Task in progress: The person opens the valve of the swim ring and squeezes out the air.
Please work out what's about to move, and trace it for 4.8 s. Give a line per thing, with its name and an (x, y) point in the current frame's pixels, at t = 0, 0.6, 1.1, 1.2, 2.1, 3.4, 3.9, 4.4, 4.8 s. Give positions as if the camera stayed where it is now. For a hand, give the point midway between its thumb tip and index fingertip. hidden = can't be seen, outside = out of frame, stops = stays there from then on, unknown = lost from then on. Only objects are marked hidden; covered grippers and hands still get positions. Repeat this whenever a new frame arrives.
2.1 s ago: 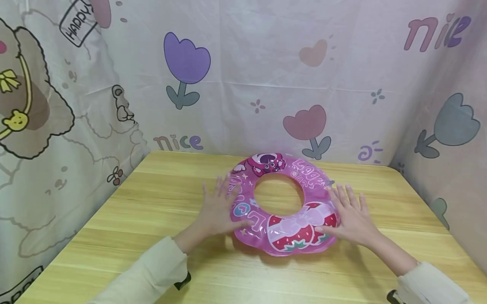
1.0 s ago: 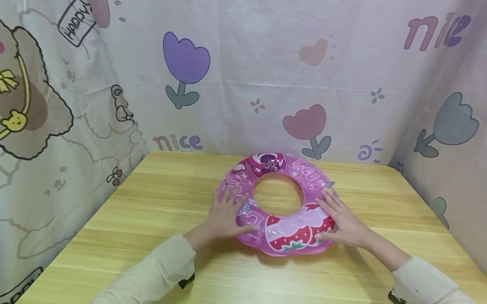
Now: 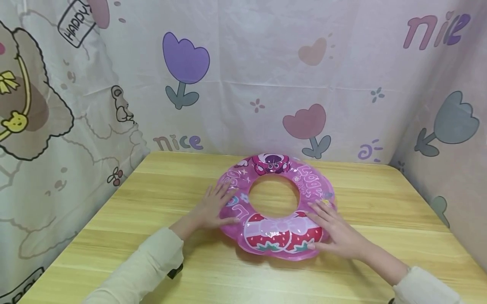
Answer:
left hand: (233, 205) (223, 194) (236, 203) (240, 206) (245, 221) (244, 223) (245, 224) stops
right hand: (304, 229) (297, 235) (300, 223) (303, 218) (315, 214) (314, 215) (314, 213) (316, 210) (319, 209)

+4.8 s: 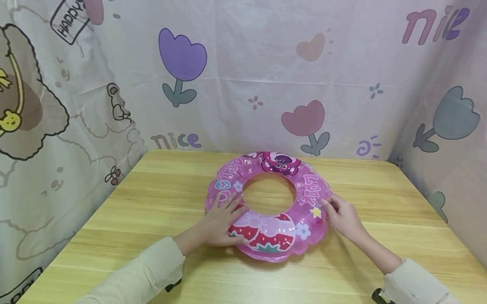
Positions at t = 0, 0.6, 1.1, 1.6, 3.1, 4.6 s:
right hand: (319, 207) (322, 206) (324, 204) (332, 199) unknown

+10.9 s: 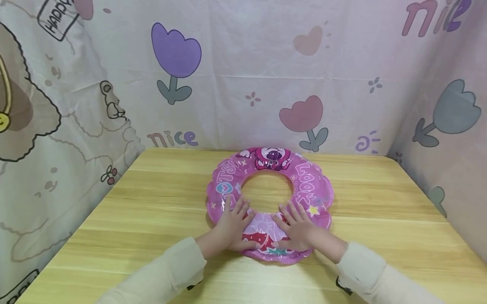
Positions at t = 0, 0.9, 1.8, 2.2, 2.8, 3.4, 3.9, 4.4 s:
left hand: (254, 231) (254, 226) (266, 240) (256, 225) (251, 227) unknown
right hand: (268, 232) (283, 224) (305, 205) (287, 207) unknown

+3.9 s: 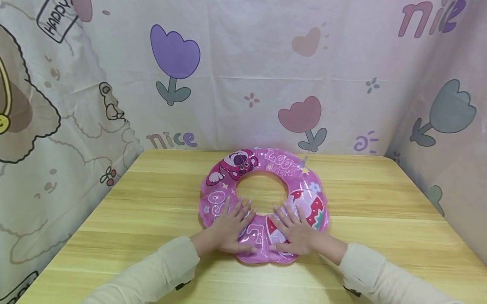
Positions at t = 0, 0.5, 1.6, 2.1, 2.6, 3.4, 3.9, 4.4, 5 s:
right hand: (265, 233) (265, 233) (266, 236) (266, 234) (268, 228) (293, 215) (294, 209) (267, 231) (266, 234)

